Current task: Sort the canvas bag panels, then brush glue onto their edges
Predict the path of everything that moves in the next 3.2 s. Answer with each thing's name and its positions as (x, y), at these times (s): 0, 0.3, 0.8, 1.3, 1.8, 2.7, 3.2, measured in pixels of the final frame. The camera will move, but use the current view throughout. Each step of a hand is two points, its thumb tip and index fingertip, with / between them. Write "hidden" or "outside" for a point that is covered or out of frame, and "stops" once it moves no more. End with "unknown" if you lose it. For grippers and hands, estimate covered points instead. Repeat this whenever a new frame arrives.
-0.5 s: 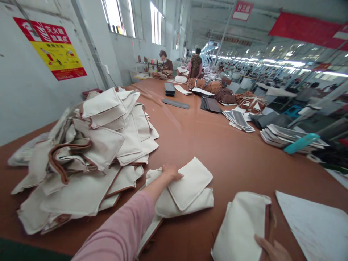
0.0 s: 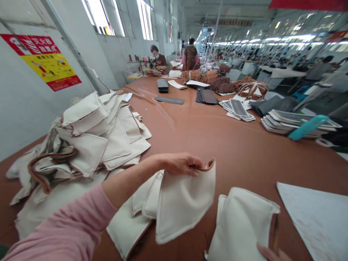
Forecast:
bundle of brown-trimmed canvas panels: hidden hidden (246, 232) (220, 203) (216, 202) (209, 210) (205, 212)
cream canvas panel with brown trim: (184, 199) (178, 208) (179, 200) hidden hidden hidden hidden
left hand: (195, 177)/(195, 176) (178, 188)/(177, 185) (182, 185)/(184, 183) (222, 240)/(236, 230) (216, 219)/(215, 195) (209, 215)/(216, 190) (206, 213)/(214, 190)

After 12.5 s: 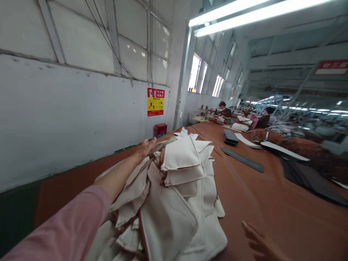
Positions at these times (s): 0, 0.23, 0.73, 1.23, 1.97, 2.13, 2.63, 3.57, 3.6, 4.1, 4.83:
large heap of canvas panels: (166, 199) (168, 196) (172, 188) (197, 230) outside stops
small canvas panel with brown trim: (181, 154) (181, 154) (194, 177) (221, 187) stops

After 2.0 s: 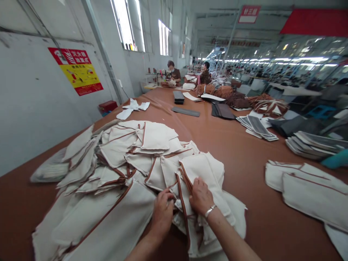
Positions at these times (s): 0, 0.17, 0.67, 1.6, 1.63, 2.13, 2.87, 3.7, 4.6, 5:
stack of brown-trimmed canvas panels: (201, 181) (207, 186) (258, 195) (213, 195) (213, 195) (202, 200) (226, 204) hidden (304, 188) (304, 188)
bunch of brown-trimmed canvas panels: hidden hidden hidden hidden hidden hidden (199, 181) (199, 181) (196, 185) (208, 186)
left hand: (171, 201)/(174, 196) (176, 209)/(179, 206) (189, 173)/(184, 171) unknown
right hand: (191, 195)/(194, 180) (209, 192)/(208, 193) (273, 188)/(269, 187) (202, 191)/(204, 193) (202, 191)/(204, 194) (201, 194)/(206, 195) (235, 192)/(235, 195) unknown

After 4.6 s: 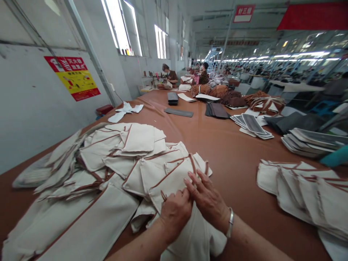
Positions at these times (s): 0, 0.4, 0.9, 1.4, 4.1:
bunch of brown-trimmed canvas panels: (179, 190) (192, 189) (180, 197) (187, 184) outside
left hand: (185, 201)/(190, 200) (169, 181)/(167, 179) (167, 169)/(168, 166) (166, 170)/(168, 169) (167, 223)/(161, 215)
right hand: (198, 195)/(187, 184) (193, 189)/(194, 191) (177, 181)/(177, 181) (189, 171)/(181, 169) (312, 177)/(302, 171)

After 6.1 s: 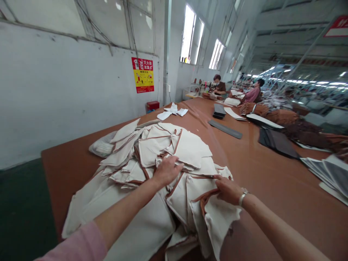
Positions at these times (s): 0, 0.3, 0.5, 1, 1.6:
small bunch of cream canvas panels: (215, 216) (208, 209) (210, 206) (276, 235) outside
small canvas panel with brown trim: (189, 149) (188, 149) (188, 150) (199, 160) (204, 257)
left hand: (182, 167)/(180, 163) (177, 141)/(171, 142) (179, 140)/(172, 137) (206, 154)/(206, 151) outside
right hand: (222, 198)/(218, 192) (216, 192)/(211, 186) (219, 196)/(213, 190) (257, 236)/(265, 247) outside

